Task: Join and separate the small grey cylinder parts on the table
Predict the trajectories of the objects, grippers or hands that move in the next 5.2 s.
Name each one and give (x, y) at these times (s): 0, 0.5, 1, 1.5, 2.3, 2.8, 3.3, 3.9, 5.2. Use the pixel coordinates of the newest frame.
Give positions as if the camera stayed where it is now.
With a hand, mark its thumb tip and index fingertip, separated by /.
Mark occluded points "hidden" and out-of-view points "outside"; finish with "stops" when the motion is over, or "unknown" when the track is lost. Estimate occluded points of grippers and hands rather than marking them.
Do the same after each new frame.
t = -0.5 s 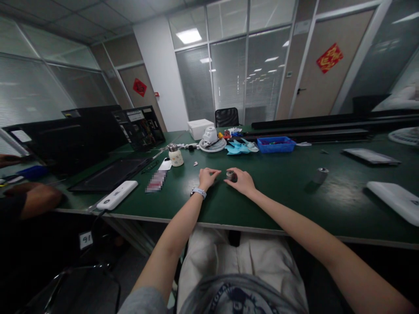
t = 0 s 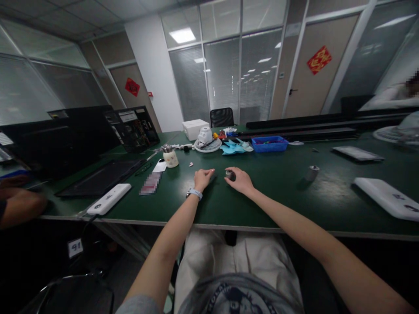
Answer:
small grey cylinder: (230, 174) (264, 170) (298, 165) stops
small grey cylinder: (312, 173) (312, 173) (312, 173) (312, 173) hidden hidden (312, 170) (246, 174) (249, 174)
left hand: (213, 170)/(213, 171) (212, 169)/(212, 173) (202, 167)/(205, 168) (203, 167)/(205, 168) (204, 167)/(205, 169) (205, 168)/(205, 169) (213, 168)/(211, 167) (245, 175)/(245, 168) (222, 173)/(221, 172)
right hand: (227, 178)/(227, 169) (294, 163)/(296, 160) (214, 179)/(216, 174) (268, 152)/(268, 150) (301, 159)/(300, 157) (299, 158)/(303, 156) (301, 174)/(315, 166) (240, 179)/(245, 173) (246, 179)/(249, 172)

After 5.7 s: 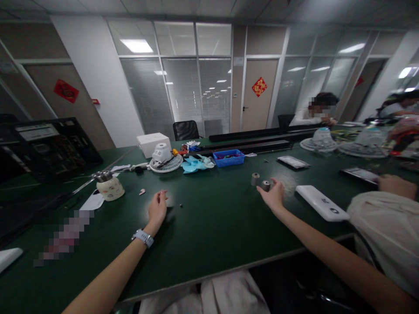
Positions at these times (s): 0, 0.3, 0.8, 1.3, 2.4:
tiny dark insert piece: (181, 205) (181, 205) (184, 204) (208, 198) (264, 179)
right hand: (259, 185)/(269, 179) (200, 207)/(197, 193) (185, 207)/(181, 207) (212, 199)/(205, 198) (266, 182)/(264, 178)

